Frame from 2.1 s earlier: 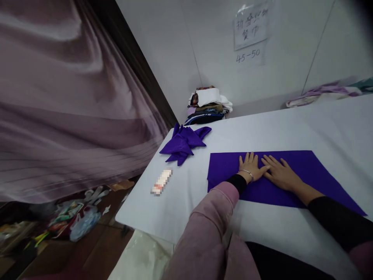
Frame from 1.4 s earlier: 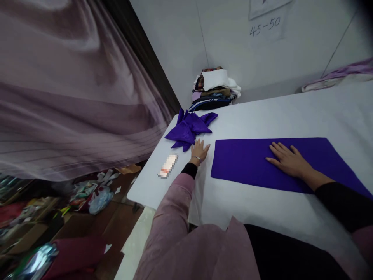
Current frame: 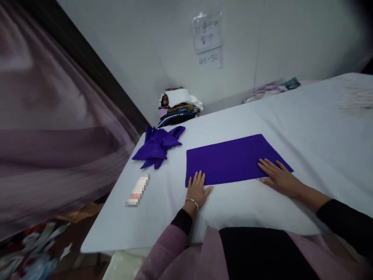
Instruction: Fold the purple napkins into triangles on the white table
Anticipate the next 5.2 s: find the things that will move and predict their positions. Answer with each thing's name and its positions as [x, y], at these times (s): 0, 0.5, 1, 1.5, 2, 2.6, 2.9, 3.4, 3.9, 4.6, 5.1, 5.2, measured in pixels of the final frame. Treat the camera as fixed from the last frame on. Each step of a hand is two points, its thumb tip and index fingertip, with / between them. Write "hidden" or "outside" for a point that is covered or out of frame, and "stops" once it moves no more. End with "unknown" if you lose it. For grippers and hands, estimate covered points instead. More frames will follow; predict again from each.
purple cloth napkin: [231, 159] [231, 159] [228, 159] [222, 126] [229, 159] [233, 163] stops
left hand: [212, 187]/[206, 174] [196, 160]/[195, 154] [192, 151]/[194, 149] [174, 127]/[176, 125] [190, 184]/[196, 185] [200, 182]/[201, 175] [219, 167]/[214, 157] [219, 165]/[213, 156] [218, 164]/[213, 155] [191, 177]/[187, 171] [192, 173]/[185, 168] [192, 173]/[186, 169]
right hand: [261, 179]/[256, 163] [266, 150]/[260, 143] [256, 139]/[250, 138] [265, 106]/[263, 108] [282, 171]/[273, 171] [265, 176]/[254, 166] [222, 171]/[219, 160] [255, 151]/[256, 142] [257, 153]/[260, 144] [251, 163]/[252, 151] [245, 158]/[246, 148] [247, 158]/[249, 148]

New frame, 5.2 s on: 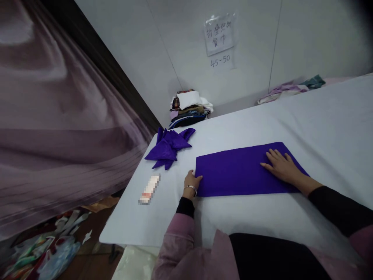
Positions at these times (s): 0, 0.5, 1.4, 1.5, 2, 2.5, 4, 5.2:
purple cloth napkin: [245, 169] [248, 169] [269, 165] stops
left hand: [201, 176]/[194, 171] [205, 168]/[201, 166] [286, 156]/[282, 155] [278, 160]/[277, 158] [253, 174]/[247, 164] [255, 175]/[248, 165] [248, 160]/[244, 150] [251, 169]/[246, 159]
right hand: [260, 165]/[262, 154] [243, 183]/[239, 168] [291, 156]/[270, 162] [289, 159]/[271, 162] [290, 163]/[286, 149] [288, 159]/[289, 146] [250, 181]/[249, 163] [260, 182]/[260, 164]

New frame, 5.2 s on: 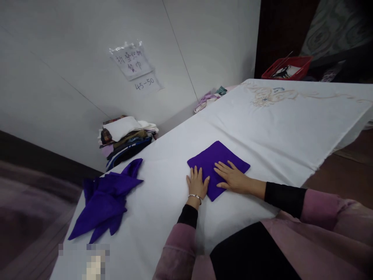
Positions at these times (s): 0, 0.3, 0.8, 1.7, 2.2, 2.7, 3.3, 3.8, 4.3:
left hand: [208, 177]/[202, 168] [219, 183]/[211, 172] [220, 182]/[211, 172] [207, 168]/[198, 162] [202, 163]/[195, 158] [192, 151]/[184, 151] [209, 173]/[201, 165] stops
right hand: [218, 186]/[212, 169] [221, 176]/[218, 162] [231, 174]/[228, 161] [207, 211]/[199, 187] [214, 217]/[205, 195] [214, 220]/[204, 195] [219, 177]/[212, 171] [218, 146]/[221, 146] [222, 146]/[222, 147]

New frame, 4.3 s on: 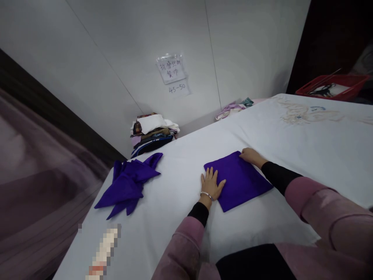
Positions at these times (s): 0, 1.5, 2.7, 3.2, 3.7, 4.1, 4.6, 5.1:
left hand: [225, 180]/[217, 171] [224, 173]/[216, 165] [225, 173]/[217, 165] [225, 173]/[217, 165] [218, 163]/[211, 157] [214, 156]/[207, 153] [202, 154]/[202, 158] [208, 166]/[207, 165]
right hand: [241, 156]/[242, 157] [230, 161]/[233, 153] [222, 227]/[215, 202] [233, 243]/[222, 215] [234, 243]/[222, 216] [234, 243]/[221, 218] [234, 244]/[222, 218] [233, 240]/[221, 215]

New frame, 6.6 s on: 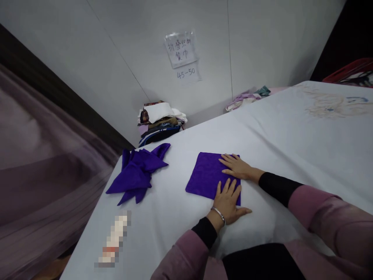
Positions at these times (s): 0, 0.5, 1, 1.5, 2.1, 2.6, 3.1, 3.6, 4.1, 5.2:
left hand: [250, 210]/[242, 185] [252, 212]/[243, 186] [254, 213]/[243, 184] [199, 184]/[190, 177] [213, 179]/[207, 170] [212, 178]/[206, 169] [222, 181]/[213, 170] [216, 176]/[207, 168] [213, 173]/[204, 166] [207, 173]/[202, 167]
right hand: [222, 172]/[218, 160] [224, 152]/[224, 143] [219, 179]/[217, 166] [218, 183]/[217, 169] [216, 197]/[213, 179] [238, 232]/[225, 204] [218, 173]/[218, 161] [215, 173]/[213, 161] [219, 173]/[219, 160] [210, 171]/[208, 160]

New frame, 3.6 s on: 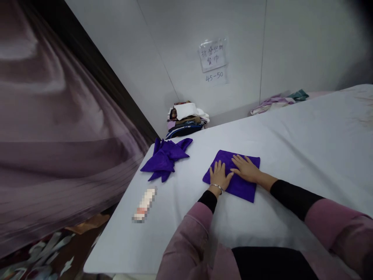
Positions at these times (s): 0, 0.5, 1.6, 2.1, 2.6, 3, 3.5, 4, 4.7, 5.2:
left hand: [232, 172]/[224, 164] [229, 169]/[221, 162] [223, 168]/[219, 163] [216, 164]/[215, 165] [213, 170]/[212, 173] [227, 178]/[222, 169] [230, 184]/[225, 174] [224, 190]/[222, 181] [226, 188]/[223, 178] [257, 205]/[255, 188]
right hand: [231, 170]/[230, 159] [236, 170]/[237, 160] [227, 167]/[225, 157] [235, 154]/[235, 152] [229, 177]/[224, 166] [232, 177]/[229, 165] [236, 164]/[234, 158] [236, 155]/[236, 156] [238, 212]/[233, 190] [253, 186]/[248, 171]

